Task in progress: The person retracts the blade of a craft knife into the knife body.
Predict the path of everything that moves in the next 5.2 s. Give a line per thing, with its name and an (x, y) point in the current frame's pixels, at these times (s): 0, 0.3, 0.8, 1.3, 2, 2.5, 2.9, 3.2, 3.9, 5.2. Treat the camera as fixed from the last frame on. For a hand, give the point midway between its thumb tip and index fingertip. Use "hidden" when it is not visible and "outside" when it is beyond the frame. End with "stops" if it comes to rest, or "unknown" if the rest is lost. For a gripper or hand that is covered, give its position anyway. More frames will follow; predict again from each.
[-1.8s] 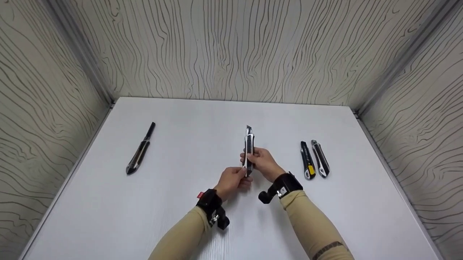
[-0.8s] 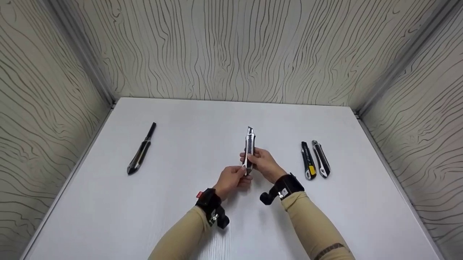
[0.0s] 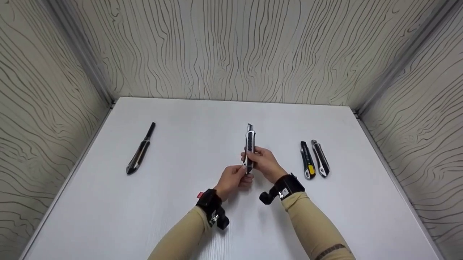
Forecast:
black and silver craft knife: (250, 148) (249, 148) (250, 149) (249, 149) (248, 150) (248, 149) (248, 150) (247, 150) (246, 150) (257, 154)
right hand: (251, 158) (250, 158) (251, 159) (251, 159) (250, 159) (250, 160) (249, 160) (249, 161) (250, 162) (262, 164)

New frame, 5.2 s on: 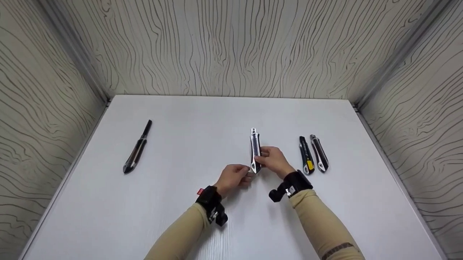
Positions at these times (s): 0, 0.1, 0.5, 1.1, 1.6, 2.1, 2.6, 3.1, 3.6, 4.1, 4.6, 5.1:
black and silver craft knife: (255, 150) (259, 150) (272, 151) (290, 153) stops
left hand: (256, 177) (257, 176) (260, 176) (262, 173) (259, 174) (256, 174) (253, 174) (252, 173) (241, 165) (220, 160) (181, 159) (139, 164)
right hand: (261, 160) (264, 160) (277, 161) (295, 163) (297, 163) (296, 163) (300, 166) (302, 167) (296, 157) (272, 158) (240, 163) (224, 167)

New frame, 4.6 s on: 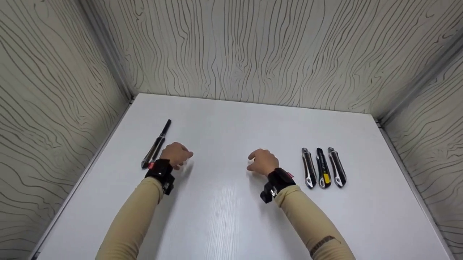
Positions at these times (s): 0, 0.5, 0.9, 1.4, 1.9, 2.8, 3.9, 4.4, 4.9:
black and silver craft knife: (156, 147) (156, 147) (156, 147) (157, 146) (169, 143) (215, 145) (256, 159) (258, 162) (260, 163)
left hand: (196, 160) (156, 161) (155, 167) (157, 166) (168, 163) (213, 165) (252, 181) (259, 185) (260, 190)
right hand: (254, 169) (237, 171) (239, 173) (242, 174) (247, 170) (259, 167) (263, 161) stops

